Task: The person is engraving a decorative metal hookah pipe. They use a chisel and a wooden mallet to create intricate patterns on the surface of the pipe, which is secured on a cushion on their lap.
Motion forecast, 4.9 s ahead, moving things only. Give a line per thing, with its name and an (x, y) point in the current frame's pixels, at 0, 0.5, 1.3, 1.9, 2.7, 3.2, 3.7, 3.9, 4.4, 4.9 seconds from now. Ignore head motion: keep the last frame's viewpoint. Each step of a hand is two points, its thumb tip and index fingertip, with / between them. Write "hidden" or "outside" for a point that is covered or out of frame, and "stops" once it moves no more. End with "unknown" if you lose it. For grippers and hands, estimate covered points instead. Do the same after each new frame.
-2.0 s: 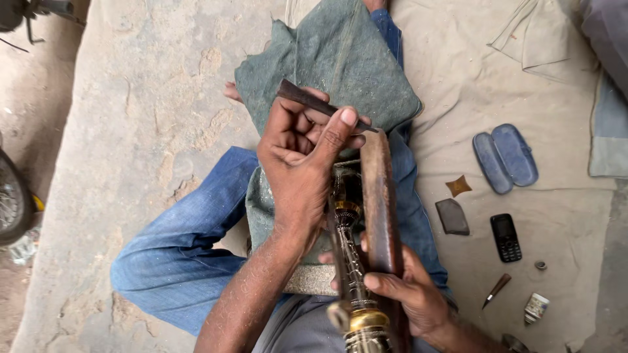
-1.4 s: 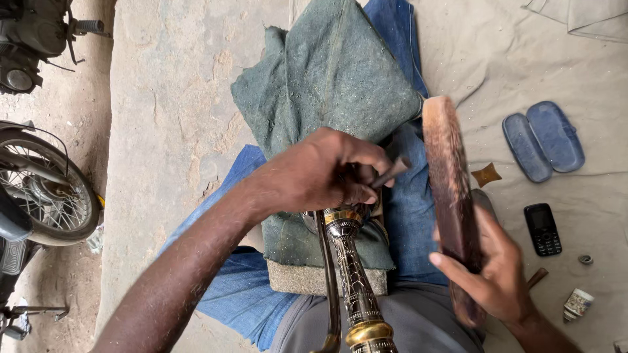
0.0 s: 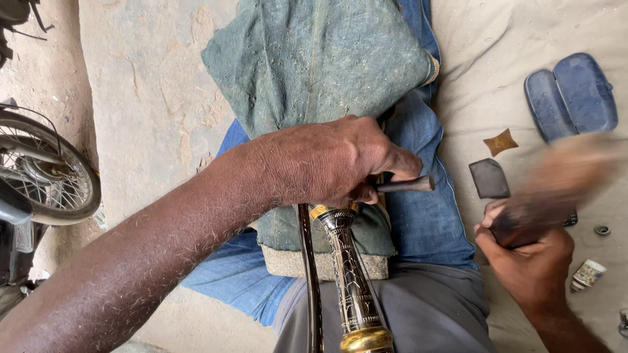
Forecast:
dark steel chisel: (394, 186) (393, 184) (385, 182) (379, 188) (373, 189) (372, 191) (376, 183) (374, 184) (375, 188) (368, 181)
wooden mallet stick: (545, 196) (495, 194) (495, 191) (508, 186) (544, 172) (523, 188) (548, 186) (535, 182) (562, 199) (473, 188)
left hand: (374, 204)/(409, 179) (376, 204)/(395, 179) (372, 206)/(398, 178) (367, 210)/(402, 185) (362, 210)/(366, 188) (356, 211)/(349, 184) (365, 205)/(351, 181) (358, 207)/(354, 184) (356, 207)/(346, 182) (353, 205)/(335, 181)
right hand: (484, 224)/(495, 227) (494, 227)/(507, 211) (489, 222)/(501, 201) (492, 211)/(506, 194) (486, 214)/(497, 202) (498, 214)/(509, 203) (499, 220)/(507, 206) (498, 225)/(510, 205) (493, 225)/(505, 223) (491, 215)/(502, 192)

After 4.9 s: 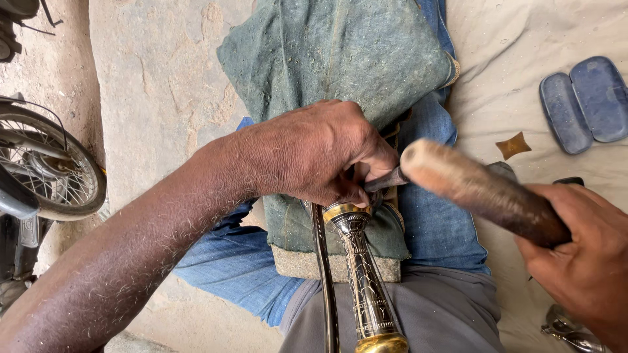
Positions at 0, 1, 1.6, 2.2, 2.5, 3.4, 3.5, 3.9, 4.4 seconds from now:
dark steel chisel: (383, 182) (277, 194) (297, 197) hidden hidden (299, 198) (299, 196) (298, 192) (228, 219)
wooden mallet stick: (489, 194) (502, 178) (404, 137) (316, 177) (335, 170) (317, 160) (306, 168) (261, 101) (518, 75)
left hand: (365, 206)/(348, 181) (300, 211)/(294, 196) (319, 204)/(282, 182) (323, 204)/(298, 187) (328, 202)/(302, 184) (320, 203)/(299, 181) (321, 202)/(296, 182) (317, 203)/(292, 175) (263, 217)/(247, 203)
right hand: (506, 223)/(520, 199) (478, 212)/(482, 182) (525, 126)/(497, 89) (433, 138)/(410, 103) (458, 143)/(421, 106) (452, 162)/(411, 107) (453, 168)/(398, 106) (384, 152)/(353, 84) (468, 153)/(492, 107)

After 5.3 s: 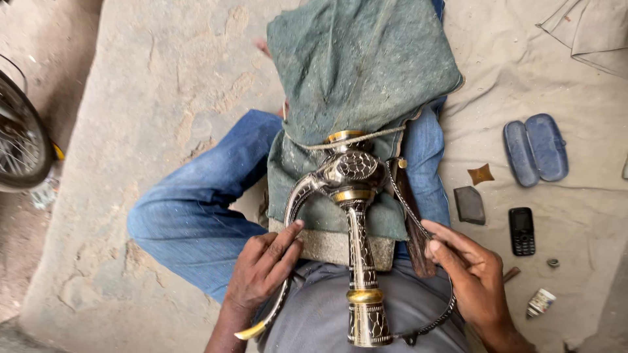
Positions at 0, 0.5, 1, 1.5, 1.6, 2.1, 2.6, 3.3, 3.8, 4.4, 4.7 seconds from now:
dark steel chisel: (253, 182) (238, 197) (393, 187) (431, 197) (433, 199) (429, 199) (424, 198) (421, 195) (415, 191) (402, 189) (394, 190)
wooden mallet stick: (412, 218) (408, 224) (520, 199) (522, 235) (483, 231) (465, 237) (499, 229) (489, 214) (552, 200) (486, 201) (481, 197)
left hand: (293, 252)/(297, 238) (246, 204)/(245, 197) (381, 199)/(400, 178) (408, 186)/(443, 188) (410, 185)/(449, 190) (402, 182)/(437, 182) (401, 188)/(428, 186) (385, 187)/(424, 178) (374, 186)/(414, 177) (366, 188)/(410, 173) (360, 195)/(392, 173)
right hand: (437, 250)/(430, 227) (407, 249)/(405, 197) (468, 262)/(480, 220) (455, 261)/(469, 249) (449, 262)/(464, 253) (459, 259)/(475, 248) (469, 249)/(483, 243) (481, 234)/(498, 224) (488, 224)/(503, 210) (487, 219)/(495, 195) (485, 223)/(499, 193)

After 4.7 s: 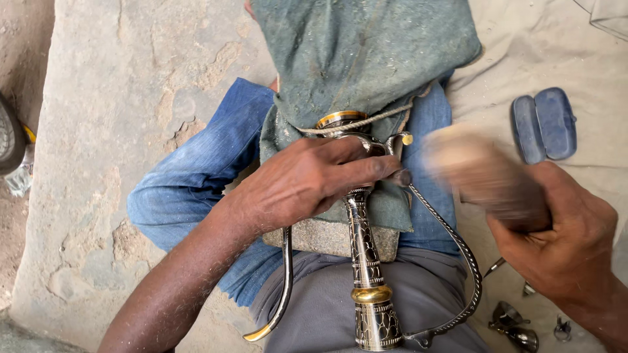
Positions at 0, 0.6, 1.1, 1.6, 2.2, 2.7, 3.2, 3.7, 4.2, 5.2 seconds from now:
dark steel chisel: (398, 177) (371, 183) hidden hidden hidden hidden hidden hidden hidden (154, 272)
wooden mallet stick: (493, 181) (464, 176) (414, 197) (405, 198) (386, 203) (372, 223) (377, 215) (364, 220) (553, 108) (417, 187)
engraved metal hookah vessel with spout and handle: (360, 229) (360, 229) (360, 229) (360, 229) (360, 229) (360, 229) (360, 229) (360, 229) (360, 229) (323, 202)
left hand: (360, 183)/(396, 159) (343, 193)/(355, 175) (319, 207)/(333, 173) (334, 210)/(338, 171) (325, 206)/(317, 182) (327, 209)/(338, 174) (321, 216)/(330, 181) (324, 203)/(334, 183) (343, 294)/(355, 263) (219, 264)/(222, 243)
right hand: (494, 209)/(513, 177) (484, 203)/(497, 161) (469, 205)/(475, 164) (474, 215)/(463, 160) (456, 216)/(449, 163) (439, 220)/(442, 164) (444, 223)/(431, 165) (420, 214)/(403, 161) (495, 161)/(524, 130) (365, 264)/(344, 239)

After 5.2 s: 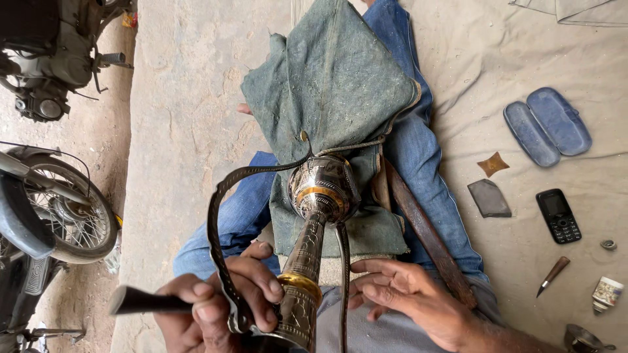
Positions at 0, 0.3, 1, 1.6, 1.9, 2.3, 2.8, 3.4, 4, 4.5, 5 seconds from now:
dark steel chisel: (162, 304) outside (236, 282) (393, 189) (413, 200) (417, 202) (409, 207) (404, 207) (396, 204) (388, 213) (384, 214)
wooden mallet stick: (428, 235) (428, 235) (428, 235) (523, 198) (535, 211) (539, 226) (560, 242) (525, 222) (526, 213) (473, 221) (548, 211)
engraved metal hookah vessel with spout and handle: (310, 240) (322, 239) (364, 262) stops
left hand: (206, 296)/(210, 281) (226, 340)/(229, 324) (240, 275)/(234, 264) (380, 198)/(397, 178) (385, 199)/(418, 186) (379, 205)/(416, 187) (364, 214)/(401, 189) (362, 209)/(402, 189) (354, 215)/(395, 194) (347, 215)/(387, 196) (346, 219)/(379, 200)
right hand: (371, 293)/(353, 272) (426, 273)/(417, 233) (436, 235)/(447, 200) (485, 263)/(495, 234) (480, 261)/(493, 246) (490, 256)/(500, 247) (499, 251)/(516, 242) (502, 246)/(511, 235) (500, 230)/(516, 221) (507, 232)/(515, 225) (511, 232)/(519, 226)

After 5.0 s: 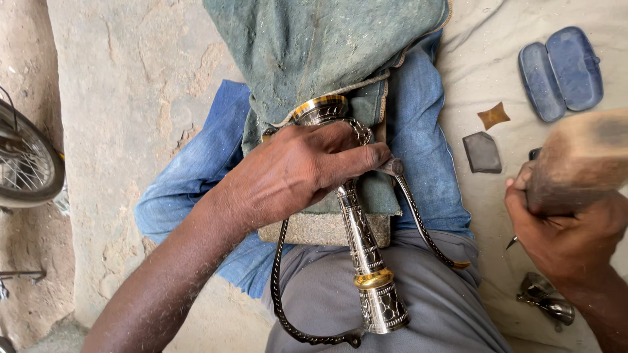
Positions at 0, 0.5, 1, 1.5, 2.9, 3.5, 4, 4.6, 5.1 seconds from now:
dark steel chisel: (388, 167) (374, 168) (401, 177) (414, 153) (244, 231) (252, 235) (281, 228) (342, 156) (345, 148)
wooden mallet stick: (574, 169) (473, 175) (544, 163) (474, 176) (433, 191) (470, 144) (464, 156) (513, 171) (532, 115)
left hand: (340, 170)/(384, 149) (348, 178)/(374, 152) (368, 175)/(405, 161) (388, 161)/(414, 140) (272, 245)/(259, 226) (278, 239)/(261, 228) (293, 244)/(286, 230) (339, 181)/(344, 148) (341, 179)/(344, 136)
right hand: (515, 188)/(527, 182) (505, 186)/(518, 172) (494, 203)/(509, 194) (477, 217)/(489, 202) (426, 241)/(428, 208) (437, 214)/(446, 180) (446, 218)/(447, 192) (468, 201)/(474, 165) (485, 174)/(496, 165)

